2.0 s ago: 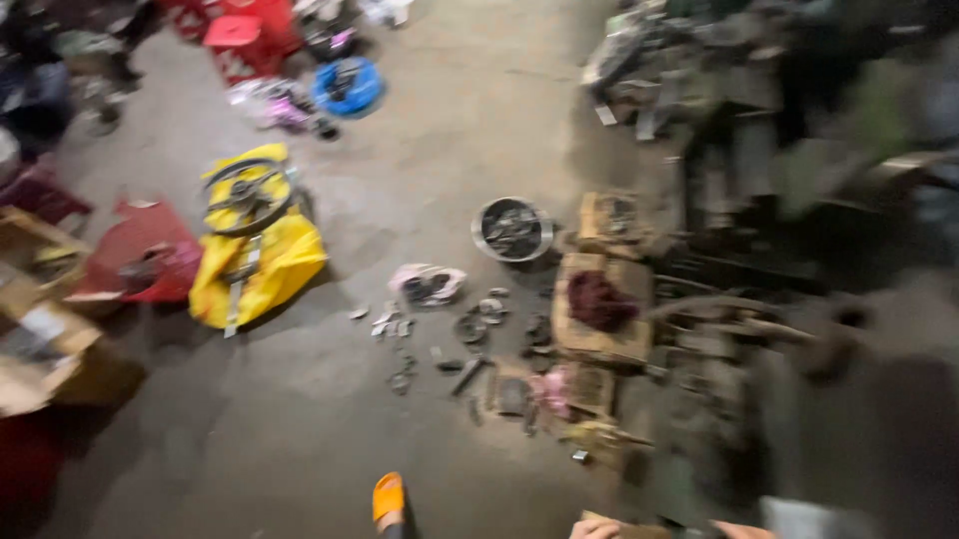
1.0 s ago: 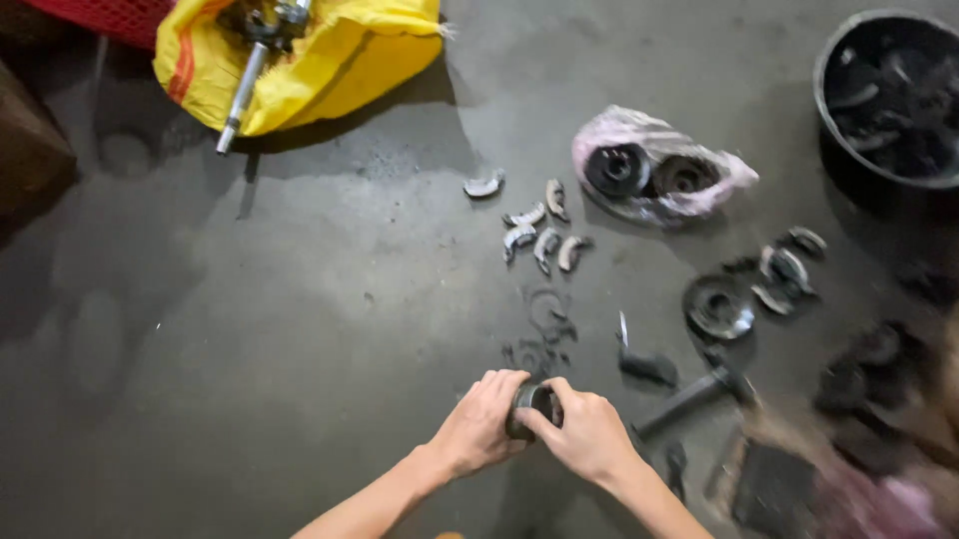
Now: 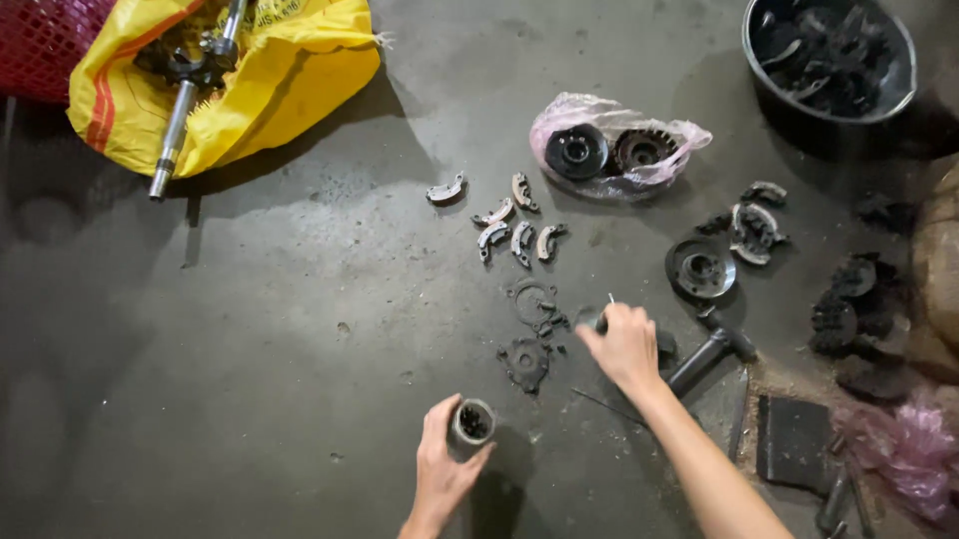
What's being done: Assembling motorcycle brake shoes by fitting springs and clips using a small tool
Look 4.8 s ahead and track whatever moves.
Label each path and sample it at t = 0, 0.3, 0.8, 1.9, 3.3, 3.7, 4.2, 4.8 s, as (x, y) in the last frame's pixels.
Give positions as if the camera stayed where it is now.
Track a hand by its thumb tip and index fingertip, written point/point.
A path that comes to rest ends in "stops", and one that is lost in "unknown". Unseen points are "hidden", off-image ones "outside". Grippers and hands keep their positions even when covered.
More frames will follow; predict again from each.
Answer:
small clear jar of parts: (472, 425) (480, 451) (515, 438) (498, 412) (517, 417) (520, 416) (521, 418) (509, 407)
round dark blue jar lid: (595, 320) (594, 294) stops
small black rubber dampers: hidden hidden hidden hidden hidden (553, 418) (545, 409) (536, 399)
left hand: (491, 449)/(461, 400) (503, 477)/(467, 428) (514, 461)/(529, 425) (515, 436)/(497, 387) (533, 444)/(515, 398) (532, 443)/(517, 397) (541, 441)/(523, 396) (527, 433)/(508, 389)
right hand: (584, 328)/(599, 327) (577, 330)/(583, 322) (543, 410)/(513, 413) (507, 413)/(497, 402) (537, 425)/(519, 419) (548, 394)/(528, 408) (538, 419)/(525, 407) (550, 404)/(539, 389)

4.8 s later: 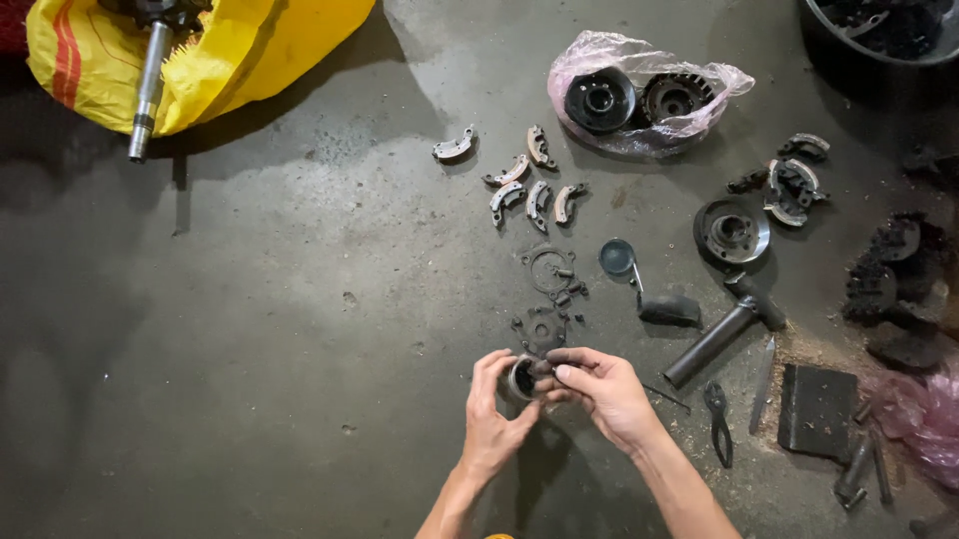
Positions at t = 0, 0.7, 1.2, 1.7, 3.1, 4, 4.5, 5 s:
small clear jar of parts: (520, 379) (411, 272) (421, 280) stops
dark round metal base plate with pins: (541, 328) (541, 328) (541, 328) (541, 328) (524, 335) (523, 331) (523, 331) (517, 336)
small black rubber dampers: (548, 370) (571, 281) (499, 371) (513, 376) hidden (498, 379) (489, 368) hidden
left hand: (539, 405)/(519, 359) (435, 288)/(398, 258) (477, 359)/(498, 356) (490, 360)/(524, 356) (515, 362)/(516, 354) (443, 362)/(501, 346) (506, 368)/(497, 360) (503, 359)/(501, 349)
right hand: (564, 375)/(551, 359) (580, 289)/(569, 274) (525, 369)/(515, 354) (529, 380)/(518, 362) (530, 364)/(537, 357) (521, 380)/(514, 360) (576, 347)/(577, 329) (533, 325)/(537, 319)

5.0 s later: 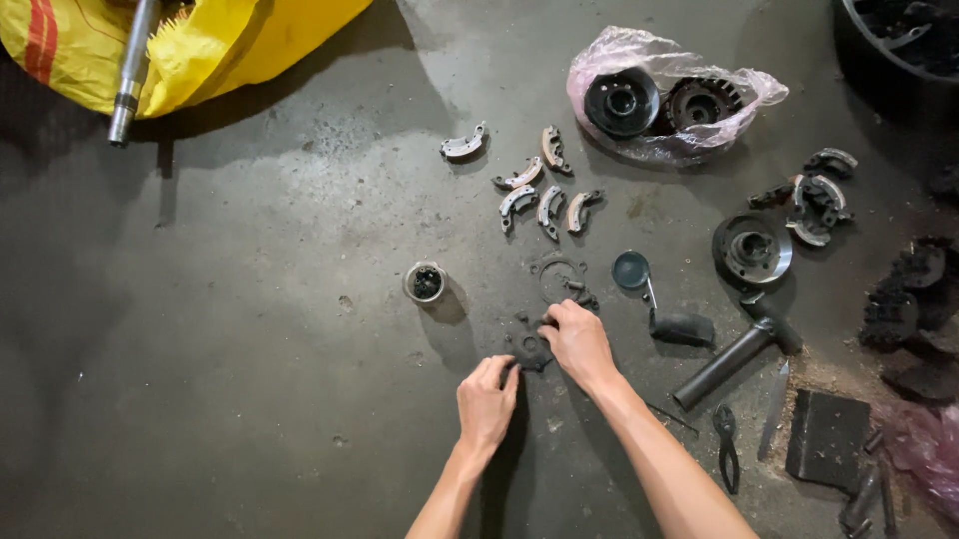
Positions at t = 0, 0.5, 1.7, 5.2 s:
left hand: (512, 368)/(511, 357) (476, 326)/(509, 320) (520, 386)/(524, 369) unknown
right hand: (544, 333)/(549, 327) (543, 375)/(554, 356) (550, 331)/(552, 324) (768, 190)/(806, 185)

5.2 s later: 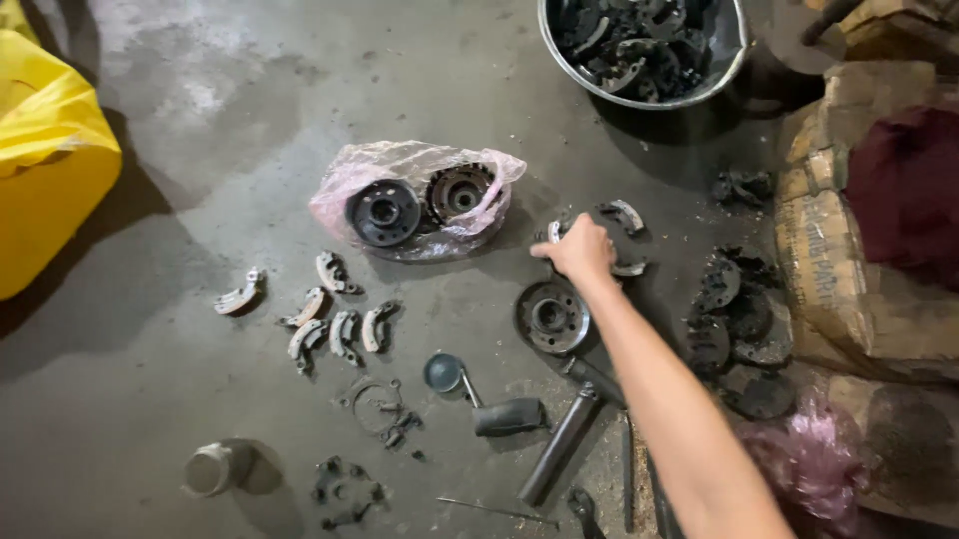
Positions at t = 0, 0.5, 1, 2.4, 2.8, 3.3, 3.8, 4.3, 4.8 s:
dark round metal base plate with pins: (345, 493) (345, 493) (345, 493) (345, 493) (352, 492) (356, 486) (369, 489) stops
right hand: (537, 252)/(575, 233) (526, 245)/(559, 221) (499, 301)/(513, 274) outside (377, 517)/(378, 504) (383, 521)/(378, 510) (411, 528)/(402, 515) outside/(378, 524) outside

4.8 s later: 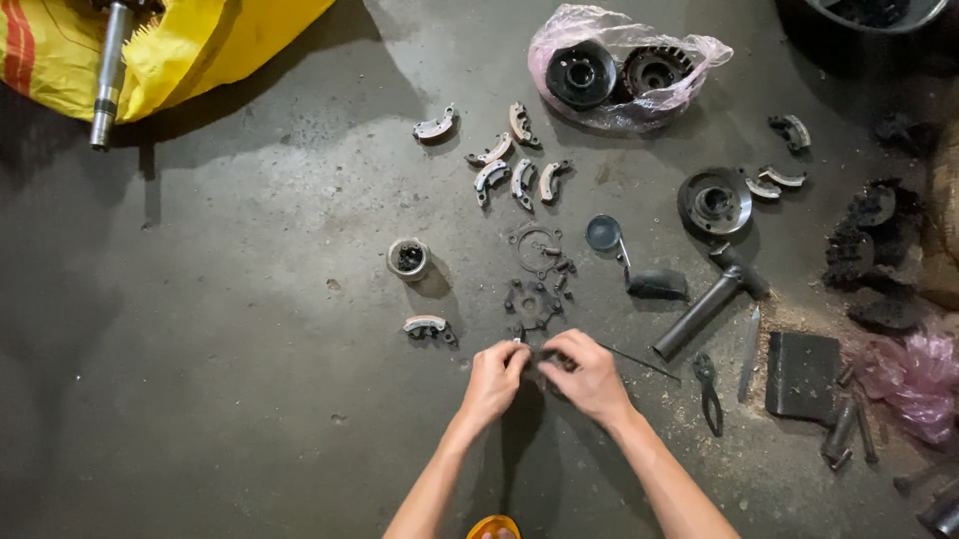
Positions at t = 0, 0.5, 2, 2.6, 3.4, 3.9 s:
dark round metal base plate with pins: (530, 304) (522, 296) (510, 311) (514, 311) (498, 321) (500, 330)
curved brake shoe: (495, 349) (495, 349) (495, 349) (495, 349) (515, 340) (483, 341)
curved brake shoe: (524, 350) (499, 329) (536, 371) (524, 357) (468, 321) (475, 302)
curved brake shoe: (427, 325) (427, 325) (427, 325) (427, 325) (490, 270) (507, 283)
left hand: (524, 353)/(530, 354) (501, 337)/(493, 330) (527, 368)/(540, 388) (518, 374)/(515, 349) (474, 344)/(457, 309) (505, 370)/(466, 300)
right hand: (541, 367)/(543, 351) (552, 314)/(554, 304) (540, 361)/(538, 339) (547, 315)/(548, 301) (524, 337)/(530, 327) (522, 280)/(507, 256)

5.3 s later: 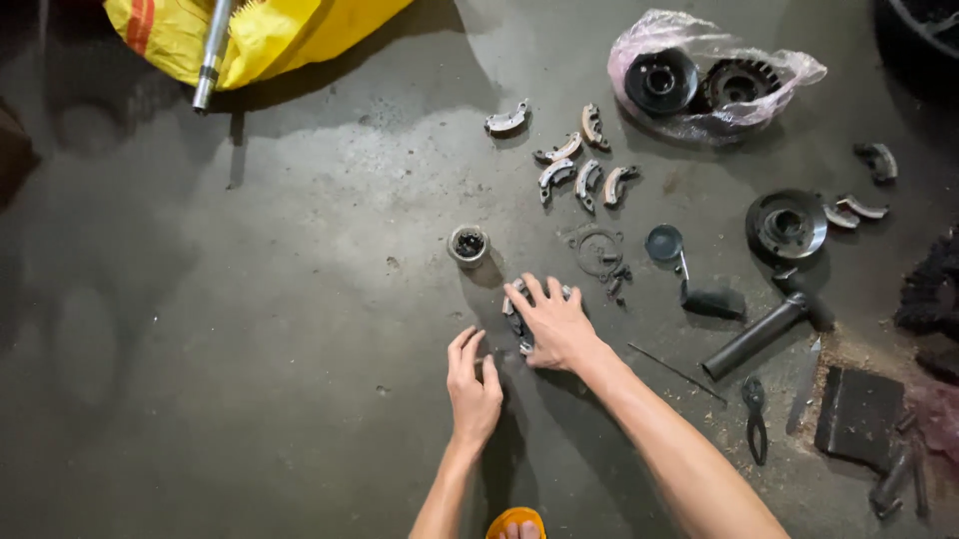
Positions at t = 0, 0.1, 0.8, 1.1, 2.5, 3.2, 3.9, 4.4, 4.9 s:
dark round metal base plate with pins: (533, 320) (530, 320) (544, 343) (550, 369) (569, 373) (560, 358) (547, 332) stops
curved brake shoe: (527, 349) (516, 349) (559, 366) (567, 400) hidden (577, 381) (529, 354) stops
curved brake shoe: (512, 296) (513, 297) (549, 313) (566, 339) (590, 351) (569, 324) (533, 304) stops
curved brake shoe: (568, 293) hidden hidden hidden hidden hidden hidden (575, 328) (575, 328)
left hand: (489, 361)/(486, 333) (516, 360)/(480, 325) (574, 407)/(543, 296) (568, 401)/(549, 310) (578, 408)/(583, 326) (583, 418)/(570, 313) (518, 390)/(494, 346) (541, 395)/(539, 374) (549, 396)/(554, 386)
right hand: (534, 360)/(511, 286) (510, 364)/(514, 279) (547, 389)/(555, 298) (594, 314)/(543, 314) (603, 330)/(559, 340) (575, 399)/(566, 310) (538, 336)/(559, 300) (622, 298)/(634, 300) (623, 325)/(617, 314)

